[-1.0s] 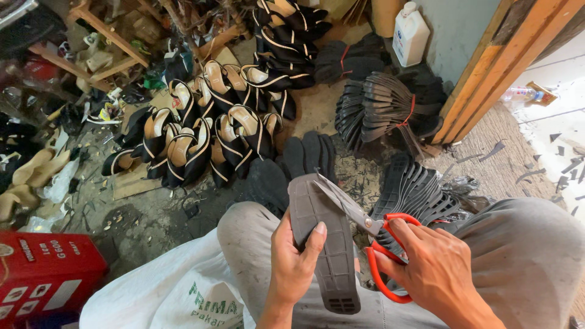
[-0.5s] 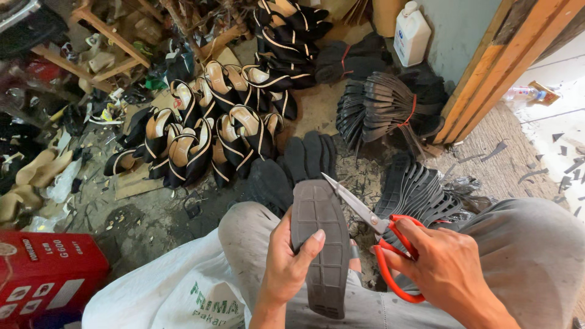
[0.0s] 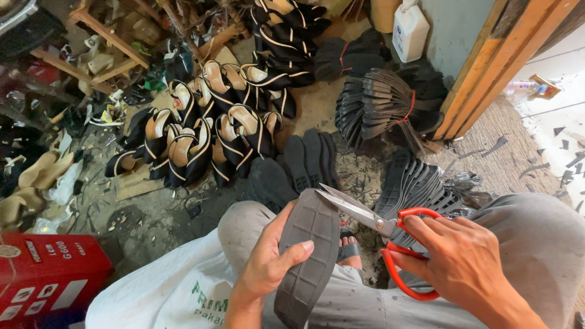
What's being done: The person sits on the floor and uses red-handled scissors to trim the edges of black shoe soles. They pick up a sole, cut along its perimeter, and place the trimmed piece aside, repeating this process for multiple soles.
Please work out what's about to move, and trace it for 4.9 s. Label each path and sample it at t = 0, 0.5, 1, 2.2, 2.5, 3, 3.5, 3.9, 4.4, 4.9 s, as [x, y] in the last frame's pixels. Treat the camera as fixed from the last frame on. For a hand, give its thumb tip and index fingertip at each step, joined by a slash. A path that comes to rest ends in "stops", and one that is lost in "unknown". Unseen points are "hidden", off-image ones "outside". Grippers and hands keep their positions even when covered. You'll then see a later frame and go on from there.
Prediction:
red-handled scissors: [381, 225] [383, 230] [387, 233] [364, 218] [366, 225] [368, 229] [370, 230] [370, 228] [367, 222] [379, 233]
black rubber shoe sole: [308, 256] [301, 265] [299, 265] [278, 217] [268, 202] [280, 194] [278, 194] [282, 197] [286, 199] [287, 196]
left hand: [307, 245]/[317, 205] [304, 256]/[323, 212] [301, 260]/[319, 216] [316, 213]/[270, 190] [304, 207]/[278, 179] [309, 207]/[290, 190] [311, 208]/[289, 193] [312, 211]/[293, 193] [317, 217]/[299, 197] [303, 209]/[285, 188]
right hand: [388, 255]/[405, 221] [398, 262]/[413, 228] [404, 264]/[417, 230] [357, 247]/[384, 213] [366, 257]/[386, 219] [374, 260]/[392, 228] [373, 259]/[391, 224] [373, 257]/[391, 227] [375, 255]/[391, 225] [379, 261]/[399, 229]

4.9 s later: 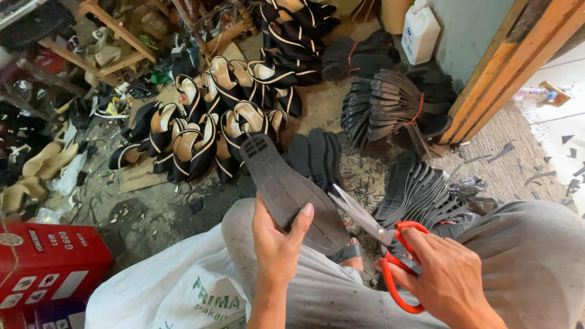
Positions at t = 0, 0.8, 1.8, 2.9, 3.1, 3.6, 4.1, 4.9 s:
red-handled scissors: [383, 235] [377, 231] [471, 189] [472, 184] [482, 185] [462, 225] [427, 237] [384, 226]
black rubber shoe sole: [292, 195] [304, 201] [304, 160] stops
black rubber shoe sole: hidden [397, 186] [397, 186] [398, 182] [410, 185] [390, 239] [315, 210] [312, 236]
left hand: [309, 208]/[291, 187] [323, 220]/[300, 185] [354, 149]/[341, 127] [403, 188]/[381, 177] [416, 170]/[415, 166] [364, 203]/[361, 189] [306, 192]/[311, 190] [317, 210]/[321, 199]
right hand: [382, 262]/[404, 231] [381, 260]/[399, 227] [455, 197]/[456, 199] [451, 203]/[467, 194] [457, 201]/[474, 197] [436, 265]/[445, 241] [411, 260]/[433, 242] [388, 254]/[406, 223]

